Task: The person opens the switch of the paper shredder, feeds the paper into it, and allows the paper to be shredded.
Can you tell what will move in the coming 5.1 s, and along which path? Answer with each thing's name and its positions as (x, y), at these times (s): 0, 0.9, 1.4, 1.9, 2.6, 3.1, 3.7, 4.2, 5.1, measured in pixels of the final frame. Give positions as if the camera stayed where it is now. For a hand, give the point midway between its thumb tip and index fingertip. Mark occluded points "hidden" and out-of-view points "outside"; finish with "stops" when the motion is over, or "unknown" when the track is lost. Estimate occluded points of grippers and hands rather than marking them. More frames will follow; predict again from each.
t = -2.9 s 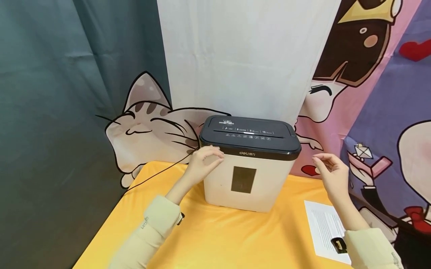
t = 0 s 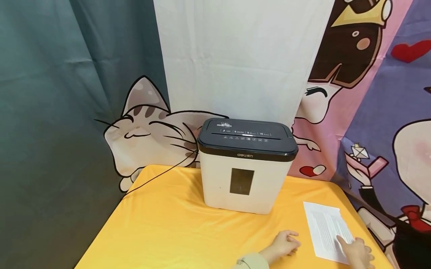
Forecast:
white printed paper sheet: (328, 232) (328, 229) (327, 227) (317, 220) (305, 236) (287, 235) (269, 231) (258, 220) (249, 210)
left hand: (301, 242) (291, 236) (291, 235) (289, 234) (271, 220) (269, 225) (251, 226) (241, 220) (232, 213)

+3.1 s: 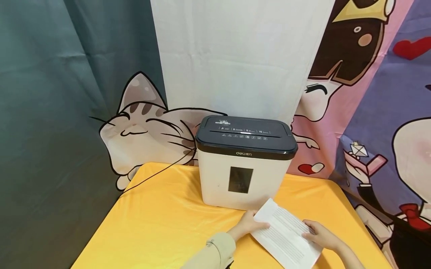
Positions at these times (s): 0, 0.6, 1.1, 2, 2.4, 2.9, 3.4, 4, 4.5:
white printed paper sheet: (287, 235) (270, 232) (258, 221) (249, 210) (250, 209) (246, 206) (245, 193) (244, 175) (245, 156)
left hand: (268, 224) (250, 225) (240, 219) (230, 212) (231, 211) (227, 208) (220, 197) (215, 176) (214, 158)
right hand: (301, 234) (284, 228) (281, 217) (272, 208) (272, 209) (271, 201) (270, 190) (274, 172) (278, 155)

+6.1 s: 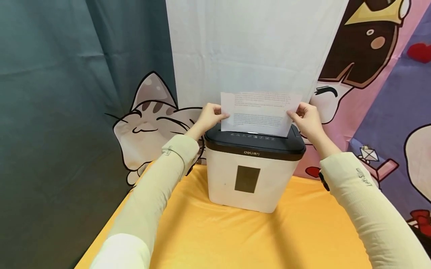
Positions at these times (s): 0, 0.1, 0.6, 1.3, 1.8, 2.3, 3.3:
white printed paper sheet: (258, 114) (258, 113) (258, 113) (259, 118) (257, 120) (256, 121) (255, 128)
left hand: (229, 114) (229, 114) (228, 114) (231, 116) (228, 118) (226, 123) (225, 126)
right hand: (288, 109) (287, 109) (287, 110) (286, 118) (286, 121) (284, 126) (285, 129)

